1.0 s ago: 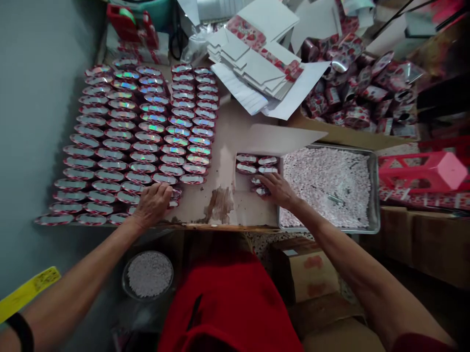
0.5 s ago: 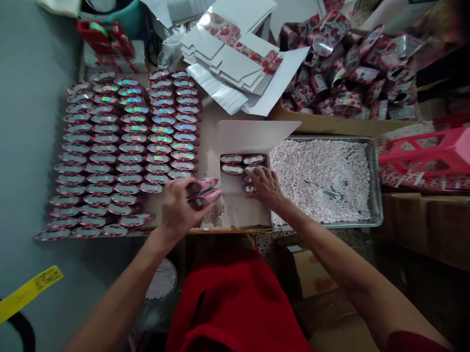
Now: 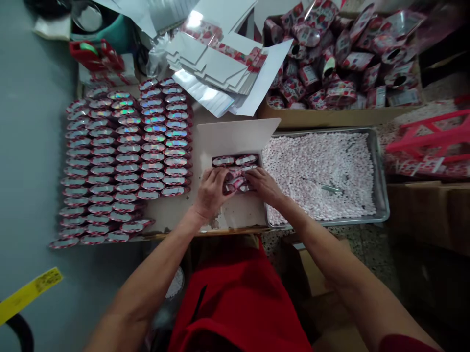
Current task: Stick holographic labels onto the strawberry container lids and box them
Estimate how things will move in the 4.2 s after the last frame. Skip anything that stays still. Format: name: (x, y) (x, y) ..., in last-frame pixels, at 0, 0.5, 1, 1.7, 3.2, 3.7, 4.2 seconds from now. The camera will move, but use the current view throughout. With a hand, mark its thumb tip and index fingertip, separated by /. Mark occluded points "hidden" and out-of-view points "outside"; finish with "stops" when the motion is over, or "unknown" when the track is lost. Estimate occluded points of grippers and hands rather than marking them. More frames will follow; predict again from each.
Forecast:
pink carton with white-lined lid: (236, 174) (236, 174) (226, 184) (224, 187) (216, 197) (218, 195) (219, 195)
bunch of strawberry containers: (231, 182) (229, 184) (217, 195) (214, 199) hidden hidden hidden
bunch of strawberry containers: (247, 183) (247, 183) (238, 193) (235, 198) hidden hidden hidden
left hand: (232, 191)/(229, 174) (230, 193)/(232, 176) (204, 184)/(203, 173) (204, 185)/(207, 175) (222, 230)/(224, 224) (252, 221)/(245, 208) (214, 212)/(205, 204)
right hand: (243, 193)/(239, 176) (248, 189)/(248, 172) (252, 181)/(250, 169) (246, 185)/(243, 177) (219, 208)/(218, 186) (221, 206)/(218, 184) (226, 208)/(219, 188)

